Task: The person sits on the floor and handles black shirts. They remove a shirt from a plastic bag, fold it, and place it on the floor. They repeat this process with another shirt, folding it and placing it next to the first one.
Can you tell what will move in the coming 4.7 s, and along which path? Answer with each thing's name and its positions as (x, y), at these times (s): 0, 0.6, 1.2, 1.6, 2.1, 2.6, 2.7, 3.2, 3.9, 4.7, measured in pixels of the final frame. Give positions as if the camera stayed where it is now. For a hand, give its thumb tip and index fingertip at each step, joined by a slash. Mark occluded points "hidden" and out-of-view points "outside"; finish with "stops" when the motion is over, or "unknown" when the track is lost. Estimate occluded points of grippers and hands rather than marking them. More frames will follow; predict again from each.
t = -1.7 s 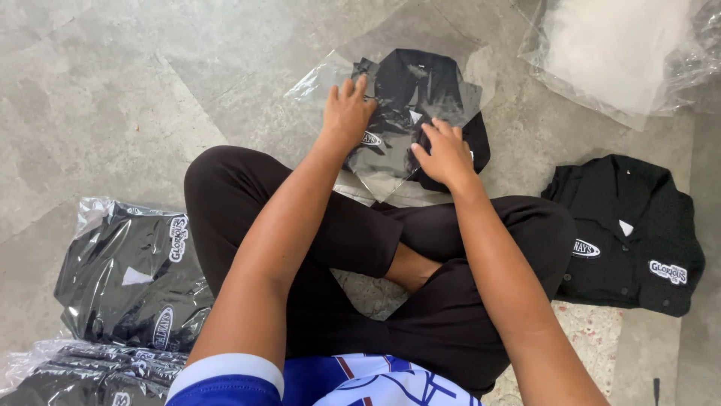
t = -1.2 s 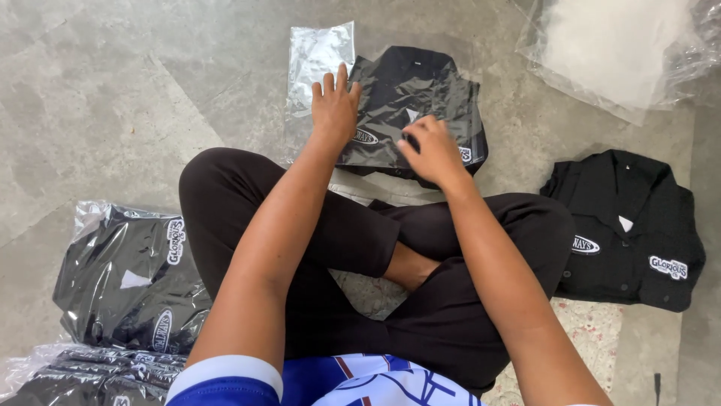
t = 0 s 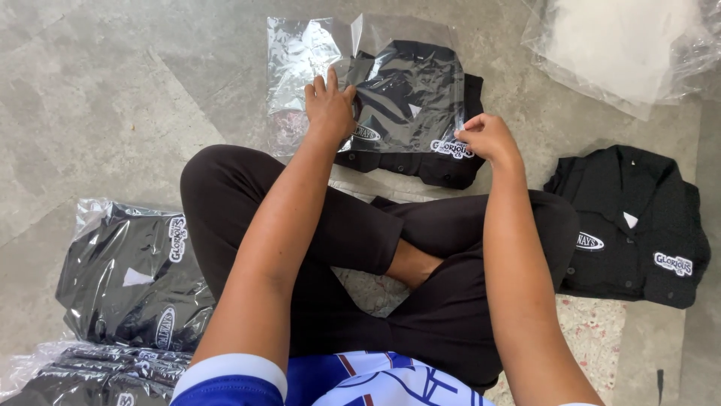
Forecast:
clear plastic bag: (366, 86) (367, 86) (367, 88) (362, 86) (364, 89) (358, 87) (356, 88) (351, 98) (353, 97) (351, 103)
left hand: (351, 122)/(350, 94) (352, 123)/(349, 96) (353, 120)/(357, 93) (378, 134)/(381, 100) (374, 137)/(386, 100) (365, 135)/(374, 105) (366, 135)/(375, 105) (379, 130)/(376, 95) (385, 132)/(386, 89) (380, 133)/(379, 97)
right hand: (456, 133)/(462, 133) (459, 143)/(469, 133) (459, 146)/(471, 137) (450, 127)/(461, 116) (430, 131)/(435, 117) (427, 129)/(433, 117) (427, 128)/(433, 117) (423, 121)/(427, 112) (418, 122)/(422, 114) (421, 115)/(423, 104)

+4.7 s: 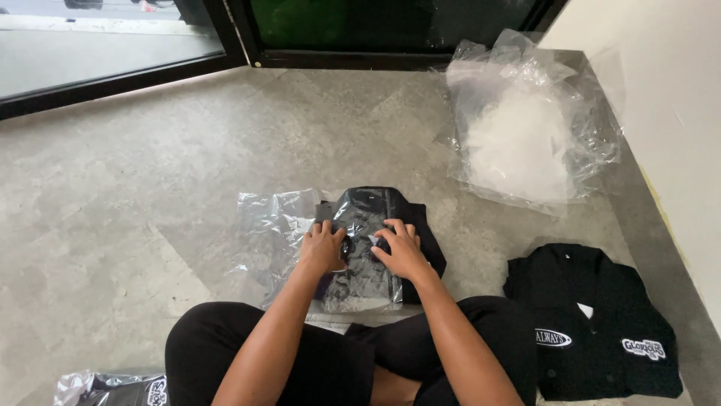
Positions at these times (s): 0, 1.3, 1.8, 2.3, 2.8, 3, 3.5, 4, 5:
clear plastic bag: (315, 248) (307, 250) (299, 241) (293, 244) (288, 247) (286, 248) (282, 242) (268, 238) (265, 237)
black shirt with white patches: (376, 245) (376, 245) (376, 241) (380, 241) (401, 245) (400, 246) (398, 234) stops
left hand: (345, 267)/(340, 237) (341, 270)/(344, 237) (339, 275)/(341, 243) (333, 282)/(336, 248) (333, 283)/(330, 250) (333, 284)/(330, 248) (328, 283)/(324, 246) (328, 277)/(320, 240) (323, 286)/(322, 244)
right hand: (374, 250)/(376, 240) (377, 258)/(378, 237) (390, 278)/(383, 246) (384, 277)/(393, 244) (403, 263)/(415, 261) (405, 301)/(402, 250) (383, 283)/(396, 246) (385, 274)/(393, 243) (375, 274)/(383, 246)

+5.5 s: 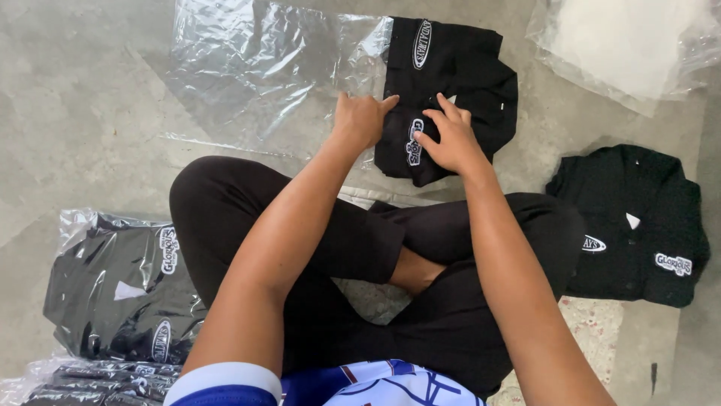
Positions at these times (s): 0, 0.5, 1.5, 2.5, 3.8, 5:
black shirt with white patches: (446, 100) (445, 96) (447, 103) (444, 147) (443, 148) (449, 140)
left hand: (373, 119)/(394, 101) (373, 109)/(398, 96) (392, 124)/(398, 94) (407, 157)/(408, 104) (394, 165)/(394, 111) (385, 161)/(413, 131)
right hand: (417, 137)/(426, 115) (422, 74)/(428, 57) (453, 67)/(460, 51) (423, 177)/(427, 164) (413, 170)/(417, 128) (458, 147)/(476, 120)

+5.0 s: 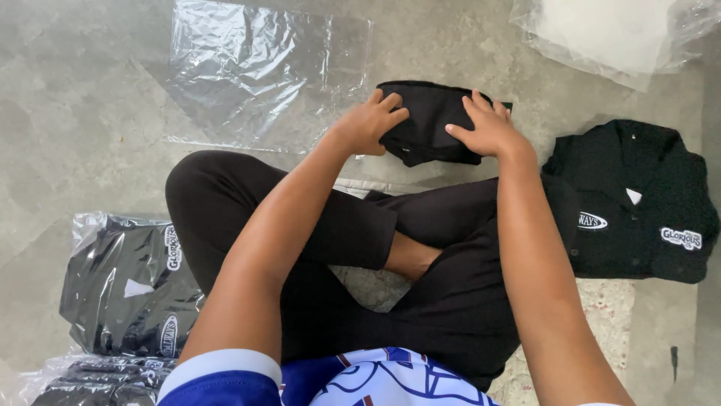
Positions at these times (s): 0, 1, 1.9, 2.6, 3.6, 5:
black shirt with white patches: (439, 122) (423, 84) (416, 103) (418, 103) (419, 102) (412, 104)
left hand: (377, 148)/(403, 115) (401, 68)/(390, 43) (367, 69)/(355, 84) (368, 73)/(354, 84) stops
right hand: (447, 127)/(465, 102) (439, 95)/(458, 66) (439, 85)/(458, 55) (400, 111)/(412, 69) (393, 130)/(391, 102) (447, 72)/(456, 58)

